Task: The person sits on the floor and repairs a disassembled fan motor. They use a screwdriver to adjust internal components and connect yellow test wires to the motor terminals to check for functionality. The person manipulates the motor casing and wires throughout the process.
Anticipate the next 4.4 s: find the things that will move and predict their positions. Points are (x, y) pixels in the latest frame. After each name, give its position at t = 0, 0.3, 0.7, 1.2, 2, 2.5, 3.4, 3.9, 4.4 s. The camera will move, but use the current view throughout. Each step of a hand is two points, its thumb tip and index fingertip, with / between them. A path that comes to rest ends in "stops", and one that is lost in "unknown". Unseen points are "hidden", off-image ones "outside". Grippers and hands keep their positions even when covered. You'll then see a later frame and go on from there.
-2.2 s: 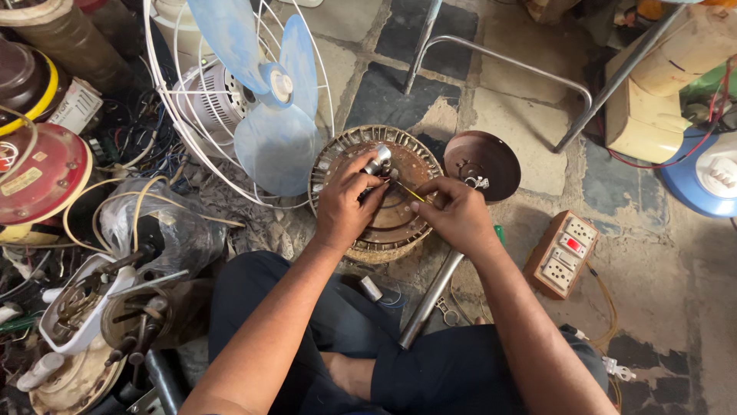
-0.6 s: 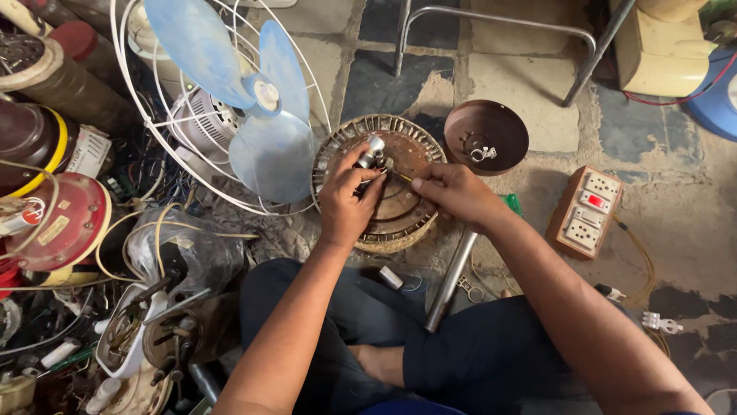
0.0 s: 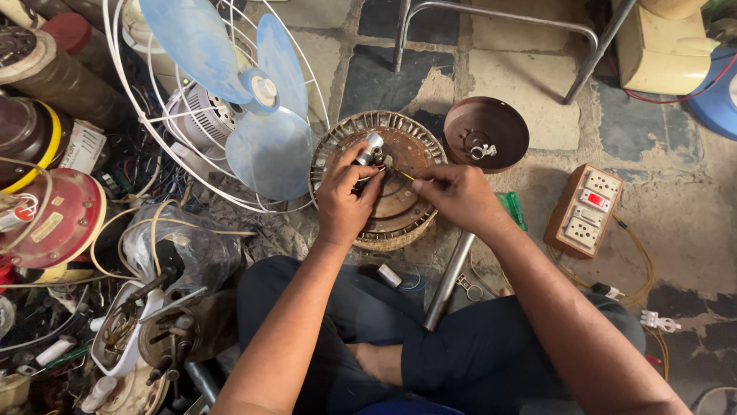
yellow-handled screwdriver: (416, 180) (429, 189) (423, 189) (415, 179) (450, 190) (551, 232) (418, 181) (428, 167) (416, 170)
round brown fan motor with metal shaft: (380, 176) (381, 174) (384, 176) (386, 176) (382, 173) (400, 171) (397, 171) (396, 168) (391, 179)
left hand: (381, 173)/(371, 172) (379, 172)/(370, 171) (378, 173)/(367, 171) (380, 174)/(366, 172) (379, 172)/(367, 169) (385, 179)/(365, 156) (387, 181)/(389, 173) (392, 177)/(401, 167) (388, 183)/(395, 164)
right hand: (417, 189)/(420, 180) (423, 193)/(422, 175) (416, 197)/(416, 176) (418, 185)/(416, 172) (460, 196)/(457, 186) (549, 234)/(552, 225) (405, 196)/(407, 180) (420, 179)/(419, 173) (417, 195)/(414, 175)

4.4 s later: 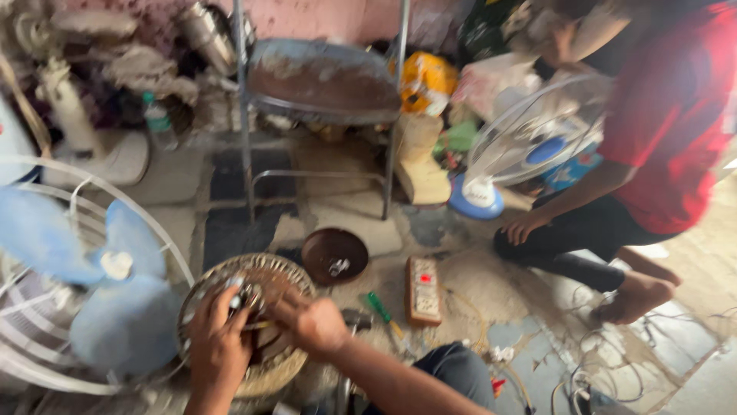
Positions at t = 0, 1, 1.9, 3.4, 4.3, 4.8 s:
yellow-handled screwdriver: (272, 304) (343, 297) (264, 320) (328, 303) (300, 319) (297, 321)
left hand: (247, 325)/(250, 305) (245, 328)/(240, 322) stops
right hand: (278, 327)/(270, 309) (330, 304)/(335, 304) (264, 327)/(264, 310) (322, 310)/(322, 296) (297, 327)/(294, 311) (291, 327)/(290, 312)

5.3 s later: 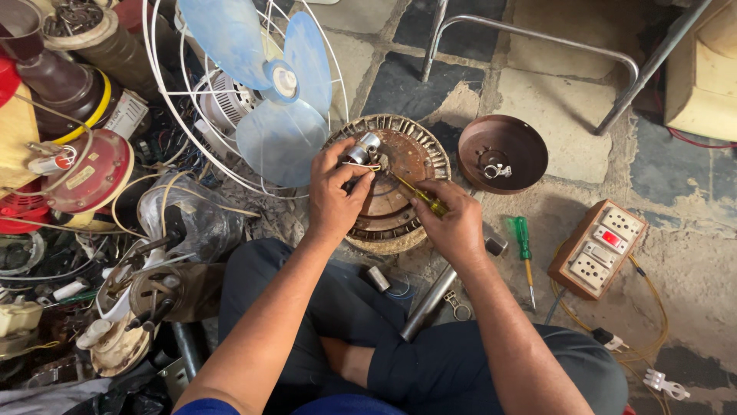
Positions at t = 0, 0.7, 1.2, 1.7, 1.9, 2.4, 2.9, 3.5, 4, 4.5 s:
yellow-handled screwdriver: (424, 197) (421, 188) (423, 190) (423, 193) (424, 196) (439, 176) (425, 171) (409, 166) (410, 171) (445, 175)
right hand: (415, 201)/(419, 182) (417, 196)/(418, 177) (418, 198)/(419, 181) (417, 200)/(421, 184) (419, 200)/(423, 183) (440, 186)/(442, 173) (392, 197)/(386, 181) (398, 182)/(401, 163) (403, 186)/(397, 166) (450, 192)/(446, 169)

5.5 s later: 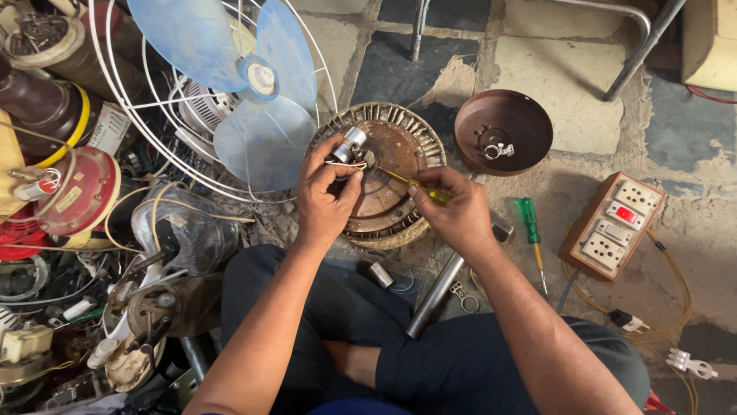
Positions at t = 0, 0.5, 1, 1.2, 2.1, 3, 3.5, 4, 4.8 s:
yellow-handled screwdriver: (417, 187) (414, 191) (411, 186) (409, 182) (408, 183) (385, 163) (401, 158) stops
round brown fan motor with metal shaft: (375, 171) (375, 171) (374, 172) (374, 171) (371, 170) (357, 175) (363, 177) stops
left hand: (359, 174)/(351, 171) (358, 174)/(351, 171) (357, 174)/(350, 171) (358, 173)/(351, 170) (358, 176)/(350, 174) (352, 187)/(349, 180) (355, 182)/(345, 180) stops
right hand: (412, 192)/(420, 180) (408, 195)/(415, 184) (403, 192)/(404, 172) (403, 186)/(402, 171) (397, 190)/(400, 173) (375, 191)/(381, 182) (390, 177)/(383, 157) stops

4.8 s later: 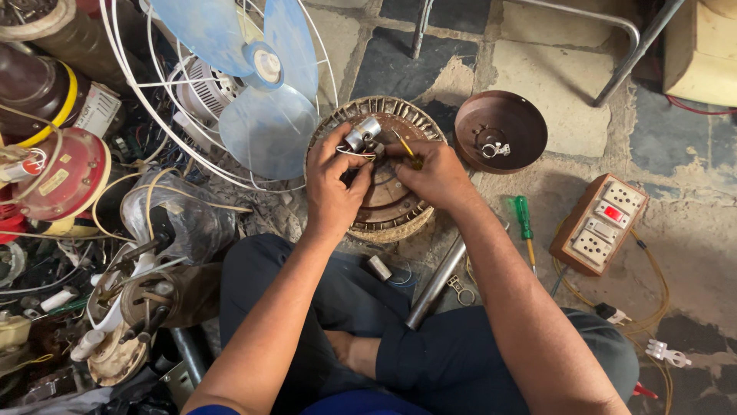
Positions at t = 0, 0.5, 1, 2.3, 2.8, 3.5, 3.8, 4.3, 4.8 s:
yellow-handled screwdriver: (409, 151) (407, 154) (418, 188) (415, 188) stops
right hand: (396, 168)/(389, 149) (397, 171)/(390, 150) (415, 191)/(414, 170) (415, 195)/(414, 174) (413, 197)/(412, 176) (411, 196)/(412, 175) stops

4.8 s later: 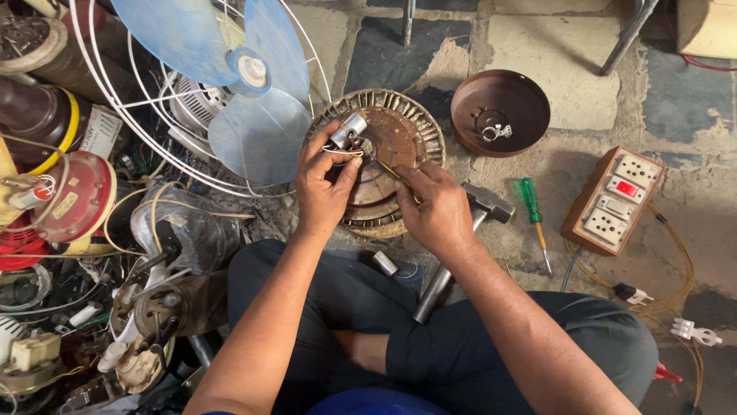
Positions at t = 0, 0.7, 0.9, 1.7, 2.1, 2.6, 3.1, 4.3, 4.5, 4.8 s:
yellow-handled screwdriver: (401, 180) (402, 175) (399, 174) (395, 167) (395, 166) (453, 188) (505, 190) (508, 186) (505, 185) (513, 185)
left hand: (358, 160)/(351, 156) (358, 160)/(351, 156) (357, 160)/(350, 156) (358, 161)/(351, 156) (357, 161)/(350, 156) (358, 166)/(351, 159) (357, 175)/(345, 157) (333, 176)/(319, 148) (331, 175)/(312, 143) (343, 139)/(326, 114)
right hand: (400, 186)/(398, 168) (391, 184)/(399, 167) (393, 182)/(401, 168) (397, 167)/(401, 167) (398, 167)/(399, 163) (458, 197)/(463, 184) (500, 192)/(505, 186) (502, 188)/(509, 184) (501, 189)/(507, 185) (506, 181)/(514, 177)

